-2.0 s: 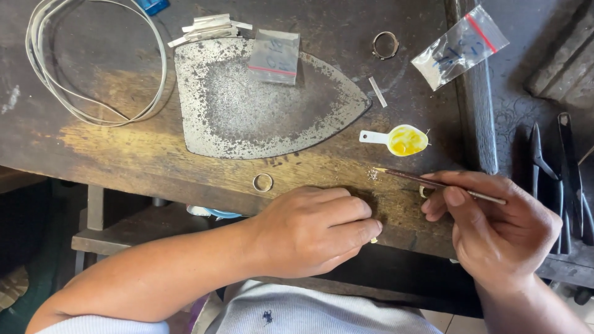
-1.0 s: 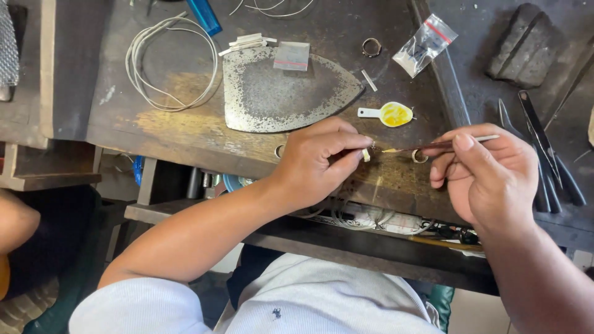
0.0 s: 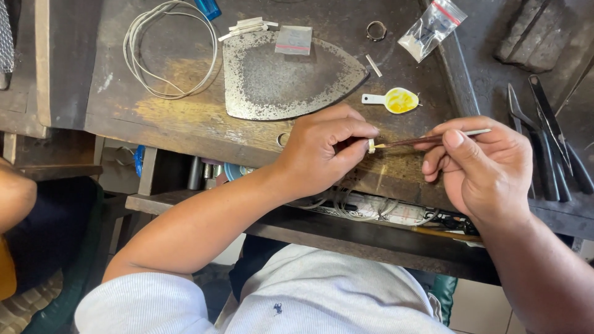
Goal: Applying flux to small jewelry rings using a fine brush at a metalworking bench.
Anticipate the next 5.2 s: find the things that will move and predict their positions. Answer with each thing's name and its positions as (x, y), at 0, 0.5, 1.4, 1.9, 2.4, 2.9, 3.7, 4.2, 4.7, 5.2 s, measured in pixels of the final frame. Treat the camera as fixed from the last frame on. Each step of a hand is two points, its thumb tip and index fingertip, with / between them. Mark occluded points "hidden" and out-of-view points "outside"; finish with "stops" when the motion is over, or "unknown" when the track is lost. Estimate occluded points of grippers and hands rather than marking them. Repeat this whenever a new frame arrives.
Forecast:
pale silver ring: (371, 146) (371, 147) (377, 135) stops
left hand: (368, 139)/(377, 133) (367, 139)/(378, 135) (378, 147)/(375, 145) stops
right hand: (446, 136)/(438, 133) (446, 141)/(436, 132) (462, 132)/(448, 132) (454, 132)/(444, 130) (455, 134)/(444, 131) (456, 136)/(445, 131) (451, 136)/(442, 129) (456, 135)/(444, 130) stops

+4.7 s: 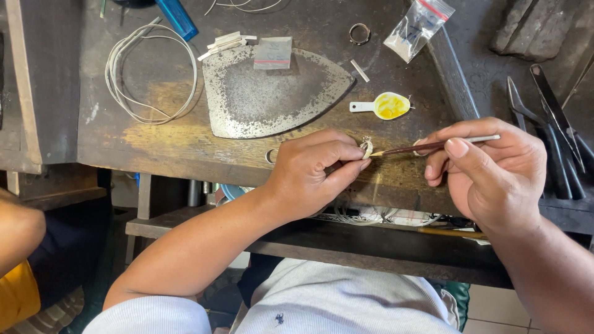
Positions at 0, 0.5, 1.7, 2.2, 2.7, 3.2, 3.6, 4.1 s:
fine brush with dark red handle: (434, 146) (436, 143) (435, 143) (435, 143) (435, 144) (434, 143) (437, 141) (444, 136)
right hand: (451, 143)/(439, 137) (451, 141)/(439, 137) (450, 140)/(439, 137) (450, 138)/(440, 139) (451, 139)/(440, 138) (449, 138)/(438, 137) (455, 135)/(442, 137) (464, 128)/(448, 132)

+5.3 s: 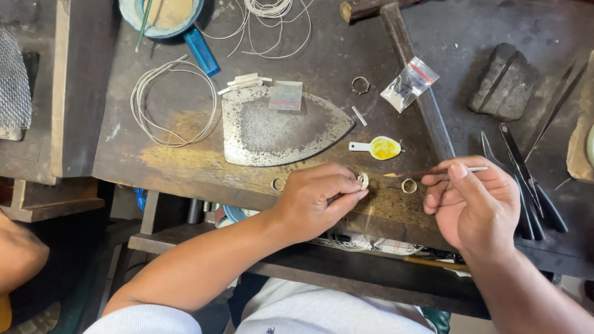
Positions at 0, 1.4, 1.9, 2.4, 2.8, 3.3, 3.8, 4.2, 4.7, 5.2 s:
fine brush with dark red handle: (436, 172) (425, 190) (425, 189) (425, 190) (425, 190) (427, 190) (425, 183) (418, 181) (423, 183) (421, 188)
right hand: (453, 166)/(441, 172) (448, 192)/(433, 185) (447, 191)/(434, 184) (445, 191)/(430, 184) (446, 191)/(431, 184) (444, 191)/(431, 184) (433, 179)/(428, 179) (425, 176)/(420, 177) (435, 179)/(430, 179) (436, 193)/(427, 181)

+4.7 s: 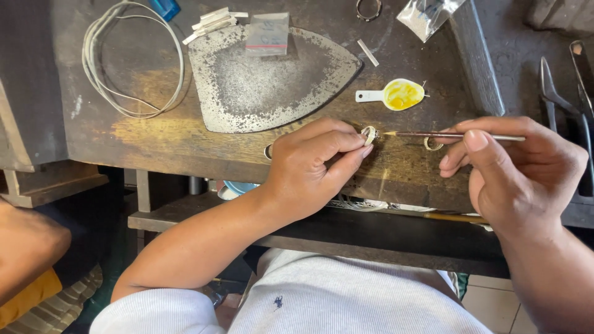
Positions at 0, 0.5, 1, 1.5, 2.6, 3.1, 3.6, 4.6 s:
fine brush with dark red handle: (453, 135) (449, 143) (447, 142) (447, 143) (456, 141) (457, 142) (457, 142) (398, 191)
pale silver ring: (368, 135) (368, 137) (369, 138) (369, 138) (374, 141) (371, 140) (374, 139) (365, 156)
left hand: (368, 144)/(364, 146) (368, 148)/(364, 148) (367, 147)/(364, 147) (368, 149)/(366, 149) (368, 145)/(366, 143) (374, 151)/(369, 153) (372, 149)/(368, 150) (361, 163)/(359, 166)
right hand: (469, 130)/(463, 130) (471, 149)/(459, 132) (464, 149)/(456, 132) (462, 149)/(454, 132) (481, 143)/(467, 133) (476, 142)/(463, 131) (474, 140)/(462, 131) (404, 214)/(395, 222)

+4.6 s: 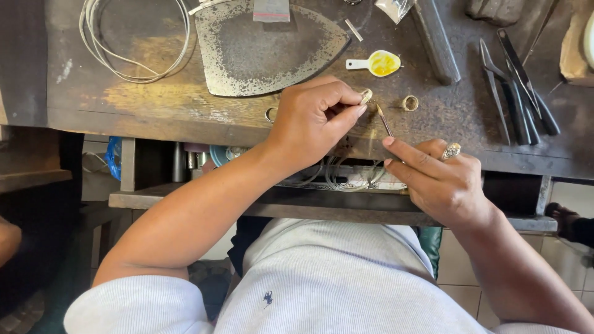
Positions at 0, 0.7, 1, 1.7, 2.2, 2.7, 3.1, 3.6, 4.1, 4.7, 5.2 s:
fine brush with dark red handle: (391, 135) (434, 89) (430, 89) (431, 87) (432, 86) (433, 84) (432, 84) (433, 84) (433, 85) (454, 76) (450, 67)
left hand: (362, 105)/(361, 106) (366, 106)/(366, 109) (368, 107)/(368, 106) (372, 107)/(369, 107) (372, 109)/(370, 108) (378, 106)/(372, 108) (377, 106)/(371, 108) (378, 106)/(370, 108) (378, 106)/(371, 108) (375, 100)/(370, 104) (370, 98)/(368, 97)
right hand: (398, 155)/(390, 165) (455, 81)/(446, 83) (453, 78)/(448, 83) (451, 77)/(443, 84) (452, 77)/(444, 84) (458, 73)/(445, 82) (454, 73)/(443, 81) (456, 74)/(444, 81) (455, 75)/(442, 81) (481, 66)/(468, 75) (468, 55)/(461, 62)

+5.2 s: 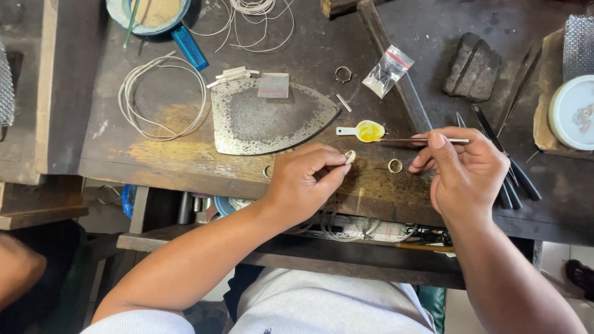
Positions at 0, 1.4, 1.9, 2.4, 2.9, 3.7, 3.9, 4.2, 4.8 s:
fine brush with dark red handle: (420, 141) (417, 160) (401, 162) (400, 161) (417, 152) (363, 157) (356, 159) (369, 156) (421, 150)
pale silver ring: (350, 157) (348, 169) (349, 170) (349, 170) (350, 172) (359, 223) (357, 226) (356, 225) (352, 181)
left hand: (349, 165)/(347, 165) (343, 166)/(353, 160) (345, 164)/(353, 159) (345, 163)/(353, 158) (346, 167)/(353, 159) (361, 214)/(366, 217) (359, 215)/(360, 220) (359, 215)/(364, 219) (347, 173)/(355, 173)
right hand: (434, 134)/(431, 137) (435, 153)/(428, 156) (416, 157)/(410, 155) (414, 158)/(408, 155) (432, 146)/(425, 150) (363, 191)/(359, 172) (360, 194)/(357, 176) (364, 196)/(367, 171) (430, 156)/(423, 145)

